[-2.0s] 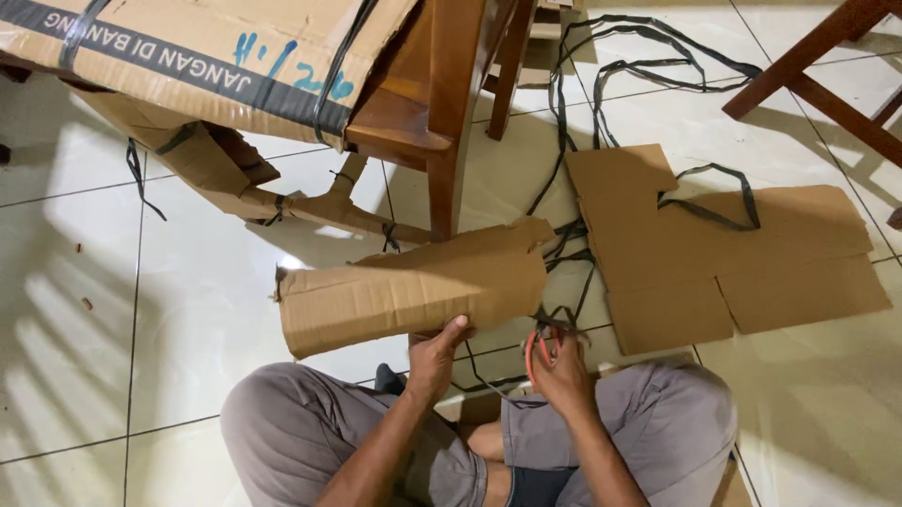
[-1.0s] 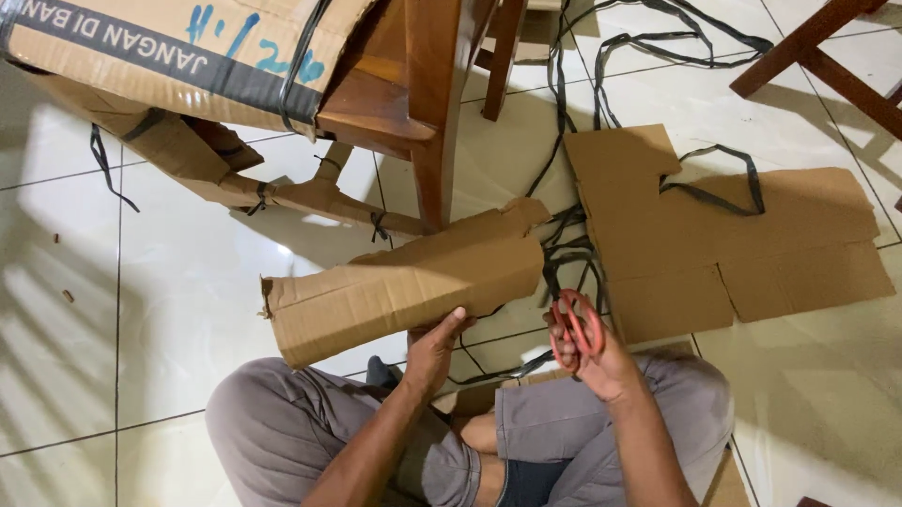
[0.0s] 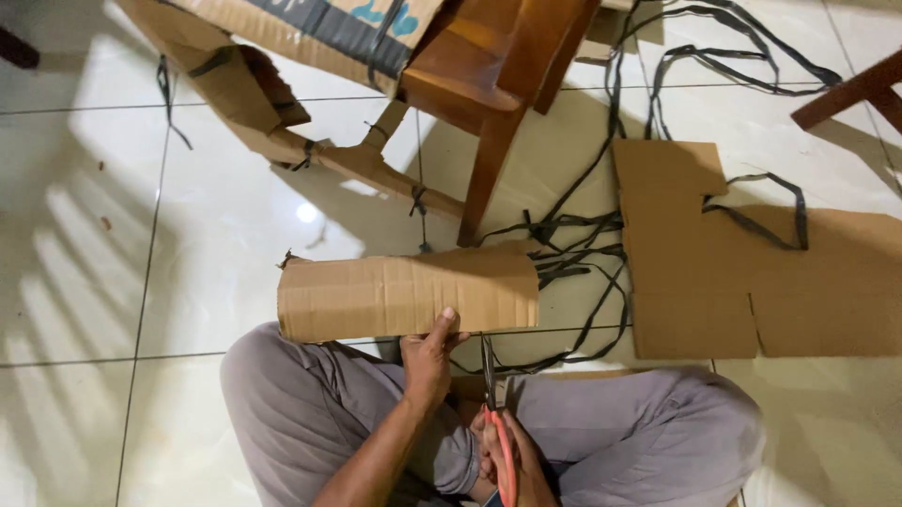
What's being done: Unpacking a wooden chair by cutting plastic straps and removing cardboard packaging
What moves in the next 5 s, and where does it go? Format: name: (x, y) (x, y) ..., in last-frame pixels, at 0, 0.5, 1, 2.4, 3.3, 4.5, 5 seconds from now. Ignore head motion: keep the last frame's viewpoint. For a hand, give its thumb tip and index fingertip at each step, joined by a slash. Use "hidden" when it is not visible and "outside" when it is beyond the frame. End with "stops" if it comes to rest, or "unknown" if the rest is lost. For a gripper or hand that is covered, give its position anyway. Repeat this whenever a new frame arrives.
folded cardboard strip: (409, 294) (383, 316) (391, 308) (405, 303) (417, 293) (422, 298) (423, 301)
red-handled scissors: (495, 417) (485, 405) (478, 392) (481, 383) (479, 393) (476, 384) (476, 382)
left hand: (449, 313)/(450, 331) (427, 327)/(431, 331) (432, 320)/(439, 315) (445, 316)/(448, 327) (454, 311)/(457, 318) (461, 316)/(454, 336) (460, 318)/(456, 335)
right hand: (501, 412)/(484, 416) (489, 395)/(473, 410) (466, 388)/(458, 401) (469, 377)/(466, 405) (467, 389)/(460, 400) (463, 379)/(463, 398) (461, 378)/(462, 399)

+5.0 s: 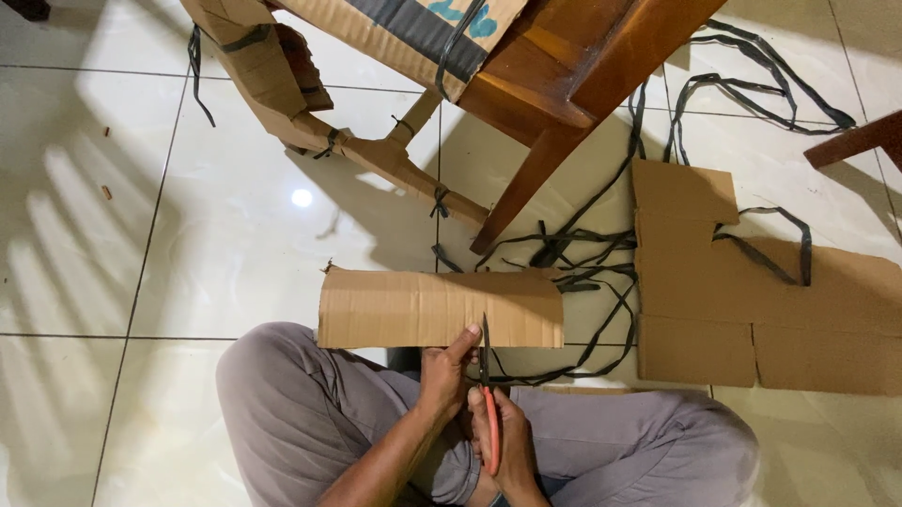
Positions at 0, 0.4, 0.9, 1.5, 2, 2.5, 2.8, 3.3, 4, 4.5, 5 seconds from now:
folded cardboard strip: (440, 308) (438, 308) (430, 290) (440, 278) (562, 267) (577, 237) (565, 207) (514, 193) (511, 195) (515, 198) (514, 203)
red-handled scissors: (488, 396) (490, 392) (519, 394) (499, 363) (500, 350) stops
left hand: (476, 329)/(470, 345) (474, 328)/(470, 348) (460, 307)/(464, 320) (480, 318)/(481, 310) (477, 319)/(482, 309) (482, 268)/(483, 246) (468, 257)/(461, 221) (481, 267)/(446, 222) (486, 254)/(475, 210) (491, 252)/(499, 224) (498, 247)/(503, 242)
right hand: (473, 390)/(470, 411) (473, 390)/(471, 407) (507, 399)/(496, 417) (513, 366)/(521, 373) (513, 322)/(531, 280) (495, 282)/(506, 249) (481, 249)/(534, 218) (473, 231)/(522, 208) (467, 214)/(532, 204) (475, 214)/(499, 194) (476, 216)/(496, 198)

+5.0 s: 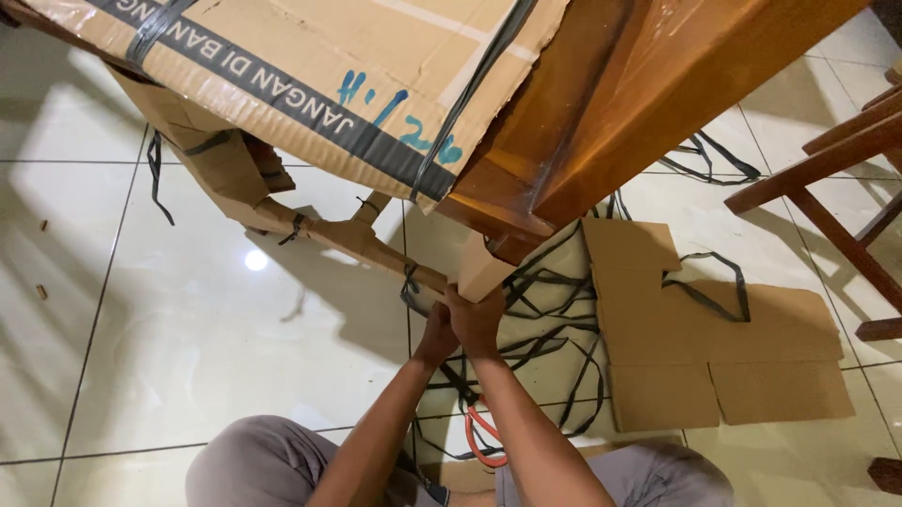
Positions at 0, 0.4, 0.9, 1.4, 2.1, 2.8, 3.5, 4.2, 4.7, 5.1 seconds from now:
folded cardboard strip: (481, 269) (475, 269) (485, 270) (486, 271) (486, 273) (485, 279) (480, 279) (481, 290) stops
red-handled scissors: (479, 422) (479, 422) (479, 422) (479, 422) (479, 422) (479, 422) (504, 397) (545, 403) stops
left hand: (468, 312)/(472, 305) (468, 315)/(473, 308) (462, 313)/(467, 304) (457, 311)/(461, 302) (452, 314)/(458, 302) (442, 337)/(449, 333) (460, 322)/(446, 315) (468, 335)/(442, 313) (473, 369)/(482, 380) (455, 371)/(462, 374)
right hand: (446, 287)/(463, 268) (444, 272)/(461, 253) (453, 260)/(474, 244) (464, 260)/(473, 248) (457, 266)/(480, 252) (451, 322)/(485, 282) (501, 415)/(506, 387) (465, 441)/(476, 421) (485, 432)/(489, 441) (515, 444)/(511, 440)

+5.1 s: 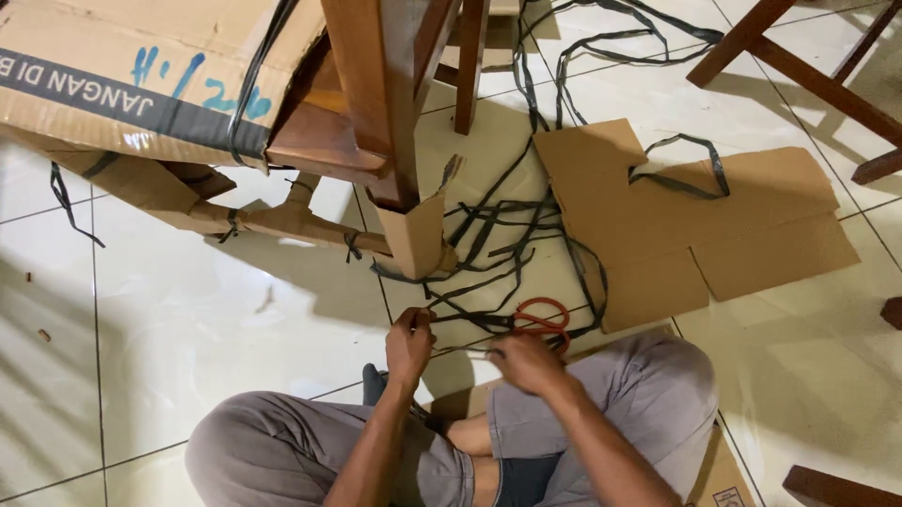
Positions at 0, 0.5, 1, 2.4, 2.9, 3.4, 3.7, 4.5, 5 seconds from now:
folded cardboard strip: (416, 232) (416, 232) (416, 232) (416, 232) (416, 232) (416, 232) (420, 244) (404, 215) (406, 214)
tangle of black plastic straps: (513, 237) (517, 231) (516, 229) (508, 238) (518, 217) (530, 224) (523, 221) (566, 245) (574, 254)
left hand: (424, 315)/(435, 317) (471, 331)/(469, 320) (468, 332)/(463, 313) (470, 332)/(475, 310) (451, 316)/(441, 294) (429, 297)/(397, 286) (431, 262)/(357, 249) (433, 227)/(413, 217) (436, 228)/(415, 217)
right hand: (491, 367)/(490, 365) (567, 274)/(550, 278) (525, 283)/(520, 297) (516, 279)/(513, 269) (574, 259)/(596, 234) (472, 263)/(452, 222) (467, 264)/(457, 237) (567, 239)/(571, 249) (615, 227)/(607, 230)

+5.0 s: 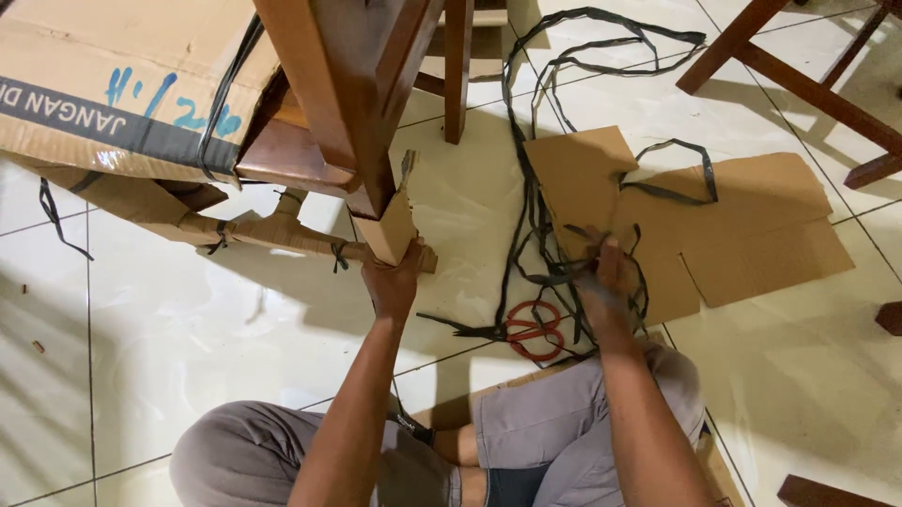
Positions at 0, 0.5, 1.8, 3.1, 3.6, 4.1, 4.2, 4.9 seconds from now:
folded cardboard strip: (390, 228) (397, 230) (405, 244) stops
tangle of black plastic straps: (561, 265) (537, 286) (529, 292) (511, 296) (502, 297) (509, 298) (504, 292) (511, 283)
left hand: (423, 240)/(402, 230) (425, 252)/(359, 220) (471, 343)/(479, 358) (372, 357)/(380, 359) (465, 372)/(476, 359) (470, 386)/(479, 372) (448, 372)/(459, 363) (464, 378)/(468, 364)
right hand: (601, 238)/(593, 240) (621, 255)/(606, 266) (479, 360)/(478, 356) (590, 314)/(588, 329) (531, 329)/(518, 319) (569, 297)/(549, 298) (584, 295)/(569, 304) (574, 250)/(569, 245)

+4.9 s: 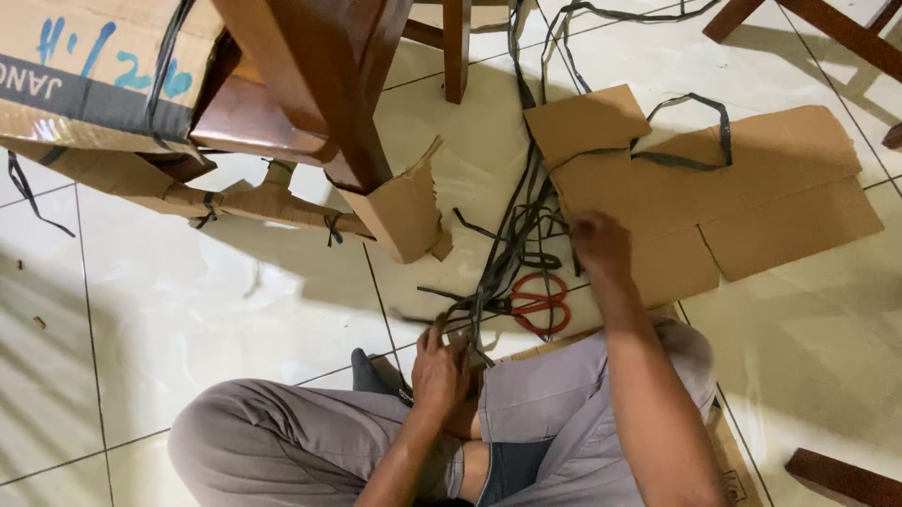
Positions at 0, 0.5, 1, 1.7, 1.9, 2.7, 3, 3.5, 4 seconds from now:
tangle of black plastic straps: (514, 253) (514, 246) (552, 218) (571, 200) (574, 199) (576, 208) (568, 223) (562, 217) (552, 191)
black plastic strap: hidden hidden hidden (516, 213) (502, 235) (499, 280) (485, 318) (450, 312) (472, 319)
left hand: (466, 351)/(470, 336) (471, 352)/(475, 334) (509, 315)/(509, 294) (507, 246)/(510, 241) (493, 274)/(489, 268) (477, 308)/(479, 309) (464, 339)/(465, 338) (353, 316)/(360, 311) (453, 347)/(452, 369)
right hand: (583, 217)/(578, 212) (561, 239)/(561, 227) (592, 233)/(609, 199) (615, 211)/(609, 210) (608, 214)/(604, 214) (500, 299)/(491, 302) (508, 289)/(506, 287) (555, 267)/(550, 273) (459, 411)/(464, 413)

